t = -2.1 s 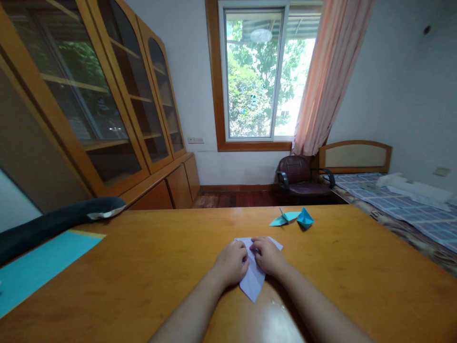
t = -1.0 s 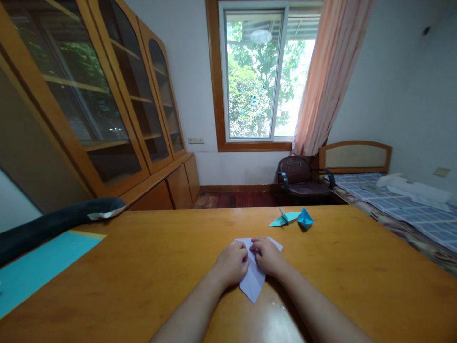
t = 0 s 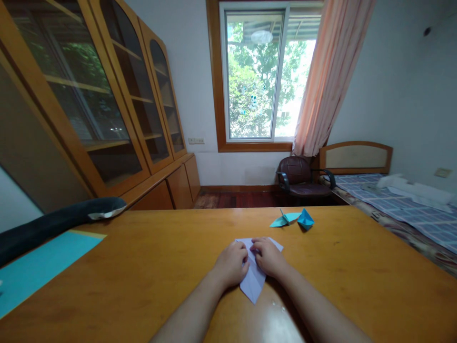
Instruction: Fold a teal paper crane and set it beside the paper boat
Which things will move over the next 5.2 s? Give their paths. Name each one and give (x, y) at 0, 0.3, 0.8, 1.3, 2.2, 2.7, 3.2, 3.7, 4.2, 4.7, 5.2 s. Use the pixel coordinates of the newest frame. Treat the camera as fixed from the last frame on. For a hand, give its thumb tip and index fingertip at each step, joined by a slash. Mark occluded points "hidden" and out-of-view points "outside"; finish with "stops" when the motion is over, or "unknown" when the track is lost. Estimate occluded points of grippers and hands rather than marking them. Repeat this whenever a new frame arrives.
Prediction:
lavender folded paper: (253, 269) (254, 269) (253, 269) (253, 269) (254, 266) (255, 263) (254, 262) (255, 260) (248, 241) stops
left hand: (247, 262)/(247, 264) (247, 262)/(247, 264) (247, 262)/(247, 264) (248, 262)/(247, 264) (250, 266)/(247, 264) (259, 295)/(253, 273) (249, 271)/(255, 268) (247, 267)/(254, 268) (246, 258)/(248, 261) (246, 256)/(244, 260) (247, 255)/(245, 260)

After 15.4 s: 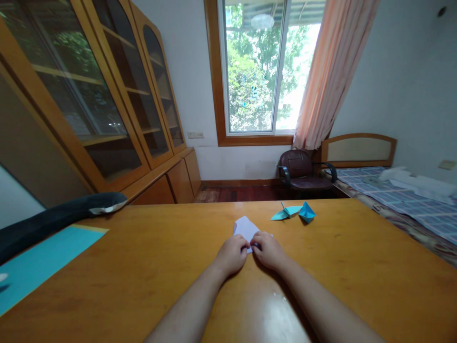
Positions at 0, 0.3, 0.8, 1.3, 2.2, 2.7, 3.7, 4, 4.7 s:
left hand: (245, 249)/(251, 251) (245, 249)/(250, 251) (245, 249)/(251, 251) (245, 248)/(251, 251) (237, 241)/(240, 236) (235, 244)/(239, 226) (241, 244)/(246, 242) (245, 245)/(248, 251) (250, 251)/(251, 250)
right hand: (254, 246)/(250, 249) (254, 246)/(250, 249) (254, 246)/(250, 250) (254, 246)/(250, 250) (252, 247)/(250, 249) (252, 247)/(251, 249) (252, 247)/(250, 249) (254, 247)/(250, 242) (251, 248)/(244, 241)

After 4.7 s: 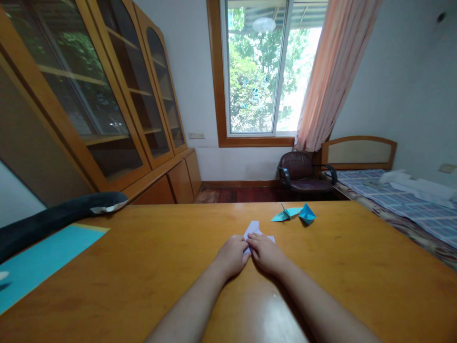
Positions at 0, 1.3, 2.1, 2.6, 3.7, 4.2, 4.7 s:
lavender folded paper: (252, 233) (250, 244) (253, 246) (253, 245) (250, 241) stops
left hand: (250, 252)/(251, 251) (248, 247)/(249, 236) (248, 256)/(250, 246) (250, 253)/(248, 259) (244, 248)/(246, 251) (243, 241)/(244, 246) (243, 241)/(241, 246)
right hand: (251, 249)/(244, 242) (251, 246)/(248, 234) (254, 247)/(261, 230) (254, 248)/(257, 231) (258, 254)/(253, 252) (264, 240)/(256, 238) (262, 238)/(260, 223)

